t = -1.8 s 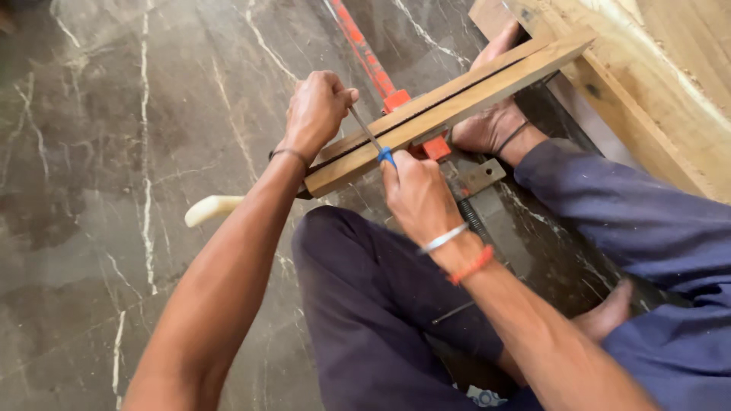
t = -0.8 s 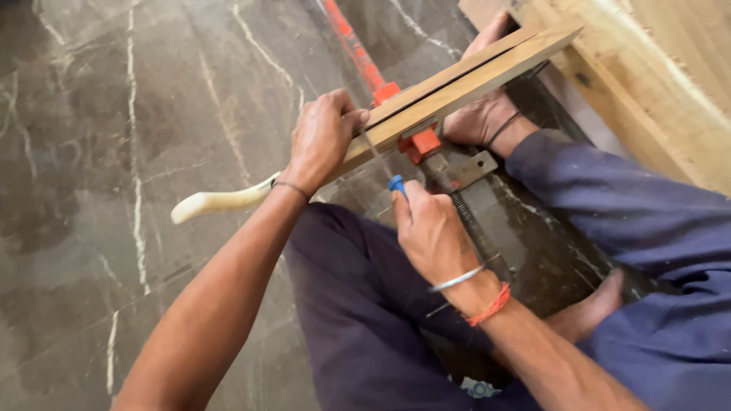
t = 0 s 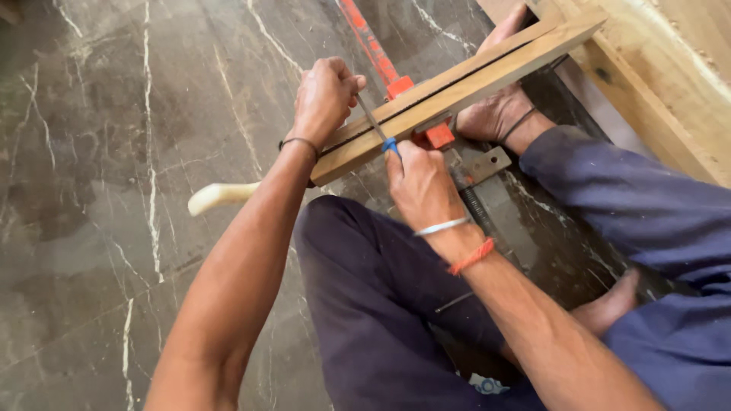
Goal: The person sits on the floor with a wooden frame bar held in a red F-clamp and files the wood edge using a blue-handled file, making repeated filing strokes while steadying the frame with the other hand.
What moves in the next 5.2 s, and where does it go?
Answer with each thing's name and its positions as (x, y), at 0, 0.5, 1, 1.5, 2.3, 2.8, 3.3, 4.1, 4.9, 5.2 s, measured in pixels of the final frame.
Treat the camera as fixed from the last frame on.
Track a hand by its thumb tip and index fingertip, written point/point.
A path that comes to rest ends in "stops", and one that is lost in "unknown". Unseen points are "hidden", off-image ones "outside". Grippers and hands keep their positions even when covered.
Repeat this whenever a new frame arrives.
blue-handled metal file: (385, 138) (381, 126) (393, 149) (383, 131) (401, 156) (394, 144) (390, 138) (396, 150) (408, 177) (386, 135)
left hand: (362, 79)/(351, 96) (359, 64)/(348, 79) (368, 87)/(357, 99) (361, 69)/(354, 85) (371, 93)/(361, 103) (366, 85)/(357, 97) (366, 81)/(354, 94) (371, 88)/(359, 100) (374, 110)/(362, 117) (361, 71)/(351, 86)
right hand: (386, 151)/(399, 167) (382, 134)/(393, 154) (398, 163)/(407, 175) (384, 139)/(391, 152) (402, 172)/(409, 186) (397, 157)/(405, 172) (393, 150)/(403, 167) (405, 176)/(406, 156) (417, 199)/(427, 208) (393, 154)/(406, 168)

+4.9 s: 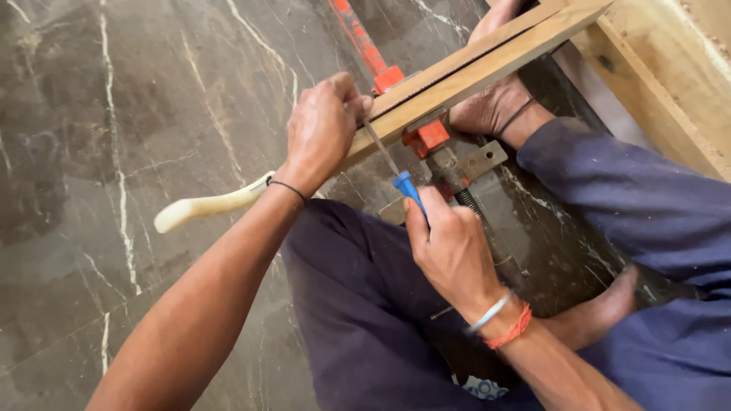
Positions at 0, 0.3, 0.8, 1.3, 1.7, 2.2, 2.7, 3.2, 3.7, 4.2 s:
blue-handled metal file: (397, 174) (373, 128) (405, 189) (412, 182) (410, 178) (404, 174) (406, 180) (407, 179) (403, 172) (390, 151)
left hand: (359, 100)/(347, 109) (343, 57)/(333, 74) (360, 95)/(344, 107) (357, 96)/(342, 105) (359, 91)/(344, 102) stops
right hand: (409, 199)/(419, 208) (381, 151)/(395, 165) (425, 213)/(429, 212) (426, 209)/(432, 208) (421, 203)/(429, 212) (416, 198)/(421, 200) (416, 205)/(424, 212) (417, 207)/(428, 217) (415, 196)/(419, 202) (398, 168)/(410, 187)

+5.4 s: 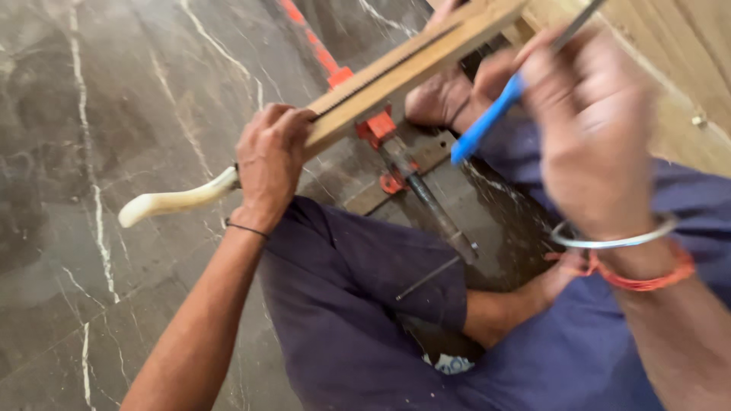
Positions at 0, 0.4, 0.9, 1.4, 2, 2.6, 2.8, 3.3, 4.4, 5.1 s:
blue-handled metal file: (525, 78) (461, 179) (481, 170) (492, 161) (491, 229) (504, 196) (492, 172) (475, 185) (498, 172) (504, 130)
right hand: (540, 65)/(528, 79) (458, 174)/(455, 168) (496, 147)/(480, 140) (505, 132)/(495, 137) (485, 208)/(474, 212) (515, 200)/(507, 187) (511, 169)/(514, 157) (482, 178)/(489, 157) (504, 145)/(504, 131) (533, 119)/(549, 102)

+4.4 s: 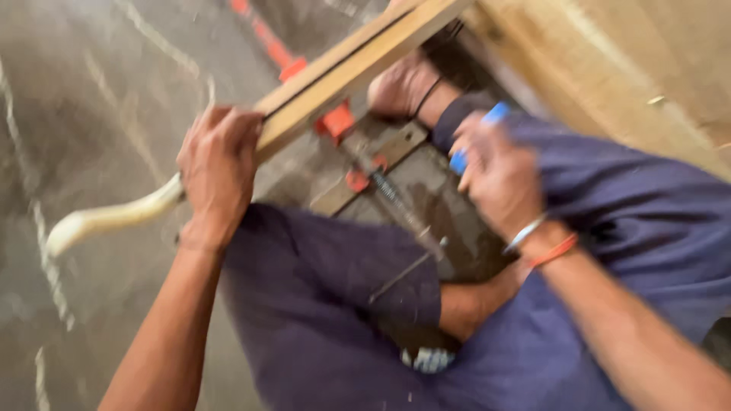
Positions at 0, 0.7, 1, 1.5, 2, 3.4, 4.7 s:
blue-handled metal file: (461, 160) (462, 117) (439, 161) (436, 159) (430, 121) (305, 157) (288, 129)
left hand: (256, 121)/(260, 113) (256, 122)/(261, 113) (255, 124)/(260, 116) (257, 121)/(262, 112) (260, 116)/(261, 107) (263, 90)/(255, 91) (251, 65)/(246, 80)
right hand: (465, 131)/(465, 117) (490, 104)/(505, 85) (459, 136)/(466, 123) (468, 135)/(470, 129) (500, 142)/(473, 128) (320, 186)/(312, 146) (286, 136)/(300, 154)

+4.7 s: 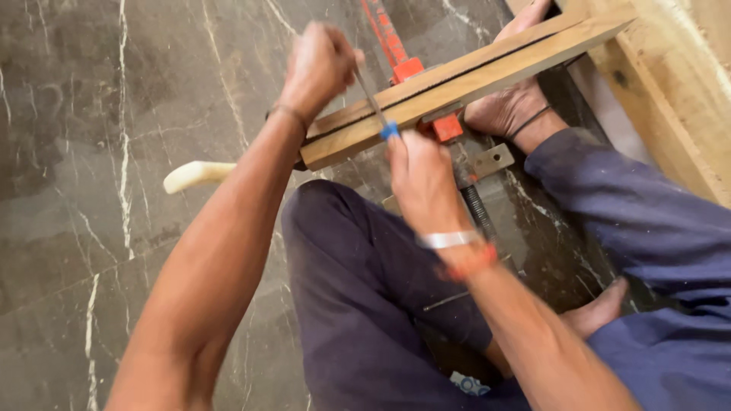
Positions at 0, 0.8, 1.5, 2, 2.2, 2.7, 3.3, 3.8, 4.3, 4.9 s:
blue-handled metal file: (385, 126) (397, 146) (402, 168) (401, 132) (391, 138) (381, 123) (392, 125) (401, 162) (393, 134) (401, 154)
left hand: (363, 55)/(353, 68) (368, 72)/(356, 82) (371, 87)/(362, 95) (375, 58)/(359, 71) (371, 69)/(354, 78) (359, 57)/(347, 69) (368, 50)/(352, 63) (375, 90)/(359, 95) (370, 61)/(354, 76) (378, 82)/(362, 91)
right hand: (391, 133)/(395, 153) (401, 158)/(406, 178) (406, 176)/(409, 191) (411, 152)/(404, 169) (397, 149)/(397, 166) (387, 131)/(393, 154) (399, 139)/(399, 160) (411, 179)/(411, 194) (399, 150)/(398, 169) (407, 167)/(409, 185)

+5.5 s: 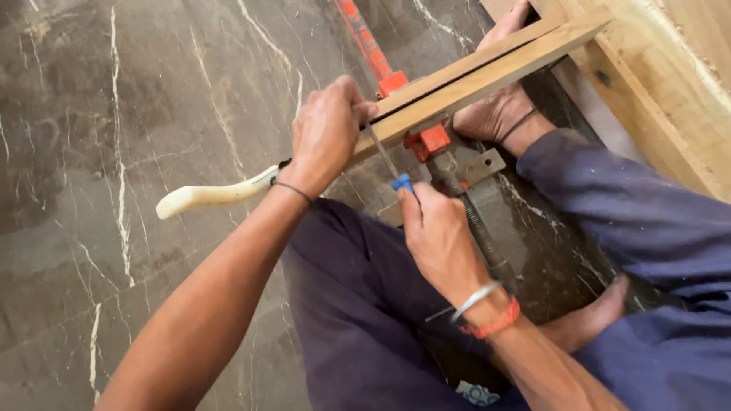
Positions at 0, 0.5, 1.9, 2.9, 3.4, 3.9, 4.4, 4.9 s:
blue-handled metal file: (396, 176) (393, 171) (389, 132) (391, 157) (385, 146) (373, 128) (385, 140) (376, 124)
left hand: (359, 100)/(352, 105) (360, 101)/(353, 110) (362, 62)/(348, 76) (357, 82)/(354, 96) (355, 79)/(346, 91) (344, 63)/(341, 77) (362, 66)/(350, 81) (348, 59)/(344, 76)
right hand: (401, 185)/(407, 202) (402, 190)/(408, 208) (398, 151)/(400, 171) (395, 169)/(402, 188) (390, 161)/(398, 180) (378, 141)/(384, 161) (389, 147)/(393, 168) (381, 133)/(389, 157)

